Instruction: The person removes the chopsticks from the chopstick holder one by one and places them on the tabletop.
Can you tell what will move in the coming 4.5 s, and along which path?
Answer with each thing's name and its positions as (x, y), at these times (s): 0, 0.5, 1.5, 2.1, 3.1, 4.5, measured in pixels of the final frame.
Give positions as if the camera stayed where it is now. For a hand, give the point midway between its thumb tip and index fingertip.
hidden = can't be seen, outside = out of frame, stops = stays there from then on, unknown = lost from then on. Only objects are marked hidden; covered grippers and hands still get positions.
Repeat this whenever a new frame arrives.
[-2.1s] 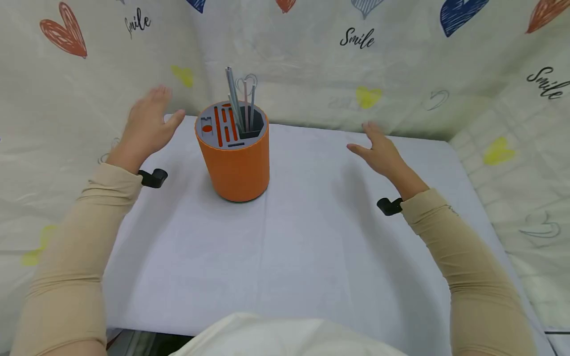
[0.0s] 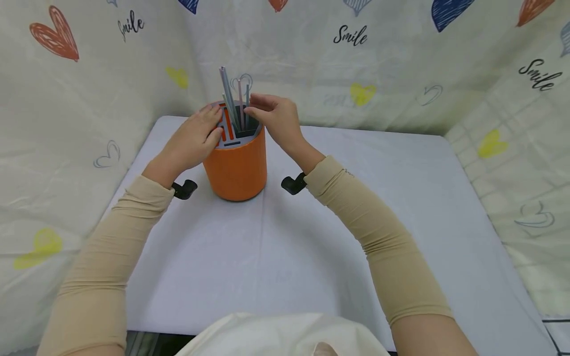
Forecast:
light blue chopstick: (247, 107) (247, 108) (252, 93) (274, 75) (302, 124) (287, 181)
right hand: (254, 102) (251, 104) (256, 82) (286, 53) (315, 94) (296, 153)

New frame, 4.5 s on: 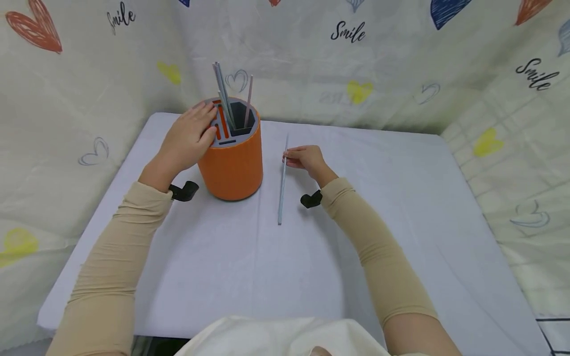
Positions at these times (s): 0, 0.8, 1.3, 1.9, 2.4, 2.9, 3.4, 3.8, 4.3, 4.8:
pink chopstick: (248, 102) (248, 102) (248, 102) (248, 102) (248, 102) (248, 102) (248, 102) (248, 100) (251, 97) (270, 67)
right hand: (293, 152) (288, 161) (290, 161) (290, 163) (293, 138) (284, 108) (266, 96) (256, 93) (257, 83) (284, 34)

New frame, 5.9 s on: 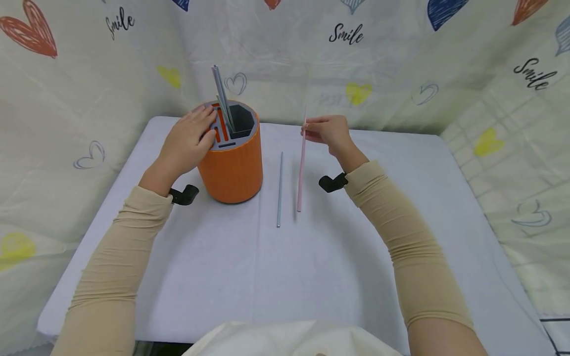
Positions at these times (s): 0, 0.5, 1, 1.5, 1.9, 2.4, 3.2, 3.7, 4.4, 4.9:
pink chopstick: (303, 160) (298, 183) (296, 189) stops
pale green chopstick: (225, 115) (225, 115) (225, 115) (225, 115) (225, 115) (225, 115) (225, 115) (225, 115) (228, 95) (257, 61)
right hand: (312, 122) (308, 147) (306, 156) (305, 158) (303, 160) (302, 145) (256, 109) (231, 112) (231, 83) (273, 20)

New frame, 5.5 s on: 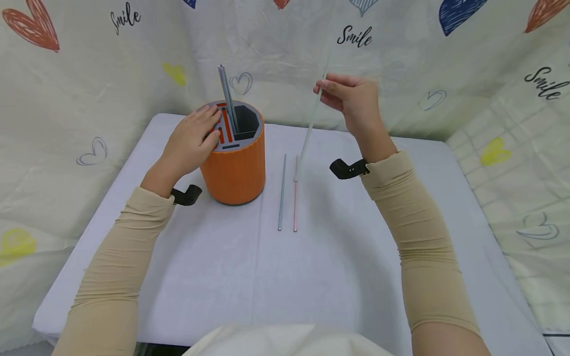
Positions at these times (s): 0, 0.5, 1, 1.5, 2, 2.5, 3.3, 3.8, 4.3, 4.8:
pale green chopstick: (313, 114) (315, 171) (312, 184) (311, 190) stops
blue chopstick: (230, 99) (230, 99) (230, 99) (230, 99) (230, 99) (230, 99) (230, 99) (230, 99) (230, 98) (239, 86)
right hand: (329, 78) (325, 142) (321, 158) (320, 165) (321, 144) (285, 99) (238, 91) (233, 91) (234, 96) (243, 72)

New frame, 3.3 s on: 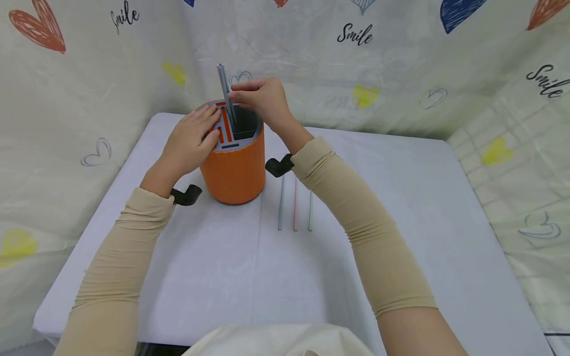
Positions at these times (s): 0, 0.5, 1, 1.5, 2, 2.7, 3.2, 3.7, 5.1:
blue chopstick: (230, 98) (229, 98) (229, 98) (238, 85) (266, 58) (335, 94) (336, 152) (328, 182) (323, 202)
right hand: (237, 90) (232, 90) (233, 95) (242, 71) (287, 12) (356, 58) (349, 123) (338, 153) (302, 109)

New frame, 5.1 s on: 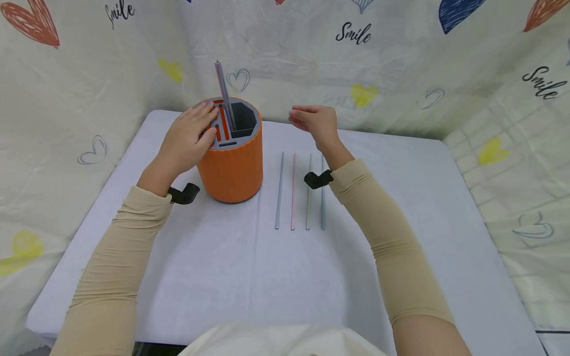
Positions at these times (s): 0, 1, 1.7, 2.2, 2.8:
purple chopstick: (224, 94) (224, 94) (223, 97) (225, 96) (246, 64)
right hand: (300, 108) (235, 84) (227, 87) (226, 86) (257, 17)

